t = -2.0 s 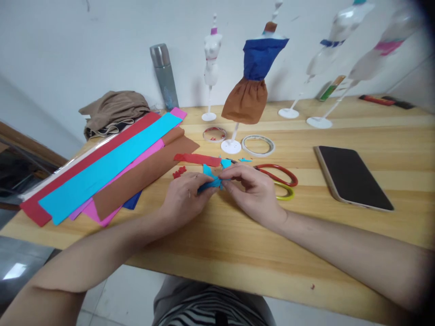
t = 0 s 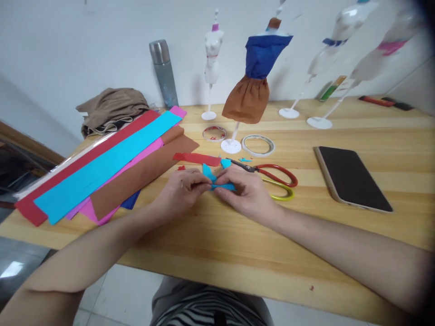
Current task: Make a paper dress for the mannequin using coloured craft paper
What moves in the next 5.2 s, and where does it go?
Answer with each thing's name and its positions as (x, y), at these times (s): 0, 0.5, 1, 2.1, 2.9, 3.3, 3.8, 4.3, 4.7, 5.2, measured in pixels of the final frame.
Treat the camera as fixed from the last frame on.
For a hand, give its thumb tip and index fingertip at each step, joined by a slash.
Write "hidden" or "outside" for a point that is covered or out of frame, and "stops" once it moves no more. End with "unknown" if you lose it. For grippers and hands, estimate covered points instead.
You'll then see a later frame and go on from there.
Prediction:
pleated turquoise paper piece: (222, 187) (216, 185) (214, 183) (200, 209) stops
short red paper strip: (197, 159) (197, 159) (197, 159) (197, 159) (197, 159) (197, 159) (197, 159) (196, 160) (191, 161) (196, 145)
mannequin in blue and brown paper dress: (255, 79) (255, 79) (255, 79) (255, 79) (240, 81) (245, 77) stops
brown crepe paper sheet: (143, 172) (143, 172) (143, 172) (160, 161) (127, 177) (124, 177) (120, 173) (119, 171) (116, 177) (116, 177)
left hand: (209, 183)/(211, 189) (208, 184)/(207, 188) (205, 180)/(198, 188) (161, 157)/(158, 157) (160, 158)/(158, 156) (155, 157)/(155, 153) (152, 152)/(151, 148) (153, 146)/(154, 129) (176, 161)/(180, 157) (169, 147)/(172, 145)
right hand: (214, 187)/(216, 191) (213, 186)/(216, 191) (215, 183)/(218, 186) (228, 173)/(219, 175) (219, 132)/(225, 135) (229, 130)/(229, 136) (232, 137)/(231, 141) (221, 164)/(211, 162) (214, 162)/(211, 163) (217, 147)/(221, 149)

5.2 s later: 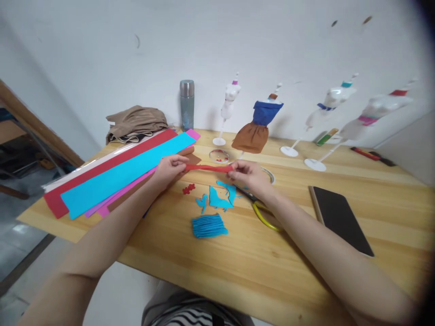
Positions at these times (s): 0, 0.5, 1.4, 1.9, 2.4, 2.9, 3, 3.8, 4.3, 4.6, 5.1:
short red paper strip: (209, 168) (216, 162) (211, 164) (212, 163) (213, 182) (205, 212) (204, 214) (207, 193) (217, 178) (217, 172) (214, 165)
left hand: (186, 166)/(189, 164) (185, 157)/(191, 160) (187, 161)/(185, 157) (192, 164)/(185, 162) (187, 147)/(184, 171) (228, 199)/(219, 212) (226, 201)/(214, 209) (220, 198)/(210, 198) (207, 184)/(201, 193) (204, 181)/(198, 179) (200, 168)/(196, 166)
right hand: (228, 173)/(231, 175) (233, 167)/(240, 166) (228, 166)/(235, 162) (235, 164)/(235, 161) (236, 185)/(238, 186) (224, 190)/(220, 193) (222, 185)/(220, 193) (216, 179)/(226, 186) (227, 165)/(238, 172) (232, 160)/(242, 167) (234, 159)/(239, 158)

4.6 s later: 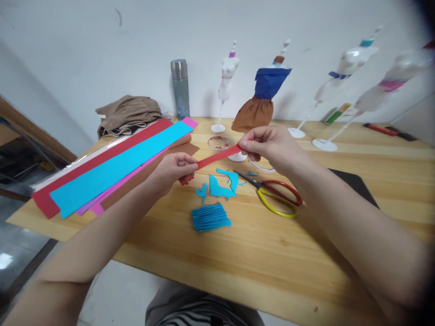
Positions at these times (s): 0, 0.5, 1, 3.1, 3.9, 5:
short red paper strip: (215, 158) (212, 151) (203, 147) (203, 168) (204, 153) (214, 153)
scissors with red and yellow handles: (266, 190) (266, 190) (266, 190) (267, 190) (262, 180) (261, 188)
left hand: (201, 168)/(195, 166) (196, 154)/(192, 153) (195, 149)/(210, 160) (206, 171)/(203, 166) (209, 158)/(205, 144) (225, 161)/(217, 152)
right hand: (232, 142)/(242, 149) (233, 141)/(239, 139) (216, 162)/(207, 151) (271, 190)/(260, 183) (267, 166)/(238, 181) (257, 195)/(247, 191)

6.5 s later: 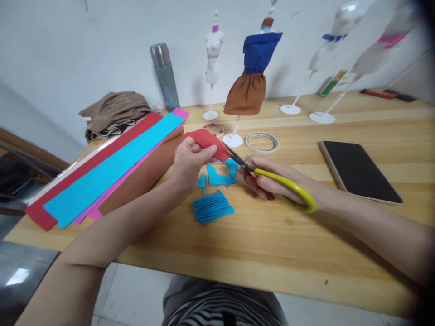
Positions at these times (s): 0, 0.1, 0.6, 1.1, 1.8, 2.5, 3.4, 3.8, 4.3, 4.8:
short red paper strip: (209, 143) (210, 143) (213, 146) (213, 146) (209, 143) (211, 146) (212, 148) (215, 150) stops
left hand: (221, 146)/(209, 140) (222, 147)/(210, 141) (225, 150)/(214, 142) (224, 148)/(215, 142) (221, 145)/(211, 139) (222, 149)/(215, 144) (219, 148)/(213, 145) (221, 150)/(216, 146) (222, 150)/(217, 146) (220, 146)/(213, 145)
right hand: (256, 178)/(253, 181) (255, 177)/(253, 181) (250, 178)/(251, 181) (243, 179)/(251, 179) (249, 185)/(253, 184) (244, 186)/(245, 182) (243, 184)/(246, 183) (244, 185)/(249, 185) (241, 185)/(246, 184) (240, 184)/(245, 184)

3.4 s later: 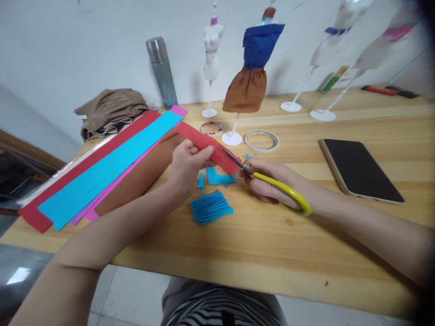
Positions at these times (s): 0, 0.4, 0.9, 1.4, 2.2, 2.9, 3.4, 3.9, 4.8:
short red paper strip: (210, 147) (213, 149) (215, 150) (214, 151) (221, 156) (219, 154) (221, 156) stops
left hand: (218, 147)/(211, 143) (220, 149)/(214, 145) (221, 149)/(215, 145) (218, 145)/(211, 144) (226, 152)/(218, 148) (225, 151)/(217, 147) (222, 150)/(215, 145) (227, 153)/(221, 148) (229, 155)/(223, 149)

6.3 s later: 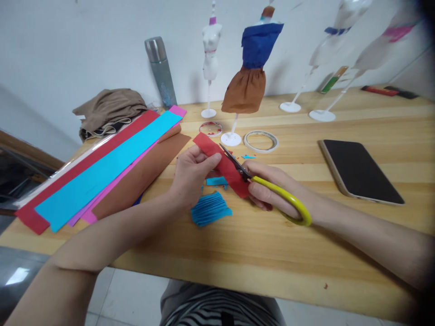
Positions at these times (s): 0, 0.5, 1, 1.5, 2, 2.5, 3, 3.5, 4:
short red paper strip: (224, 163) (224, 162) (225, 161) (224, 161) (224, 162) (223, 163) (221, 163) (224, 164) (217, 157)
left hand: (229, 154)/(222, 153) (231, 154)/(223, 155) (231, 155)/(224, 155) (229, 155)/(223, 155) (230, 153)/(221, 156) (225, 149)/(220, 160) (223, 145)/(220, 161) (225, 148)/(223, 162) (219, 141)/(217, 155)
right hand: (243, 185)/(247, 189) (238, 189)/(243, 188) (238, 186)/(245, 188) (234, 186)/(242, 187) (233, 189)/(247, 190) (239, 189)/(246, 191) (240, 187)/(246, 191) stops

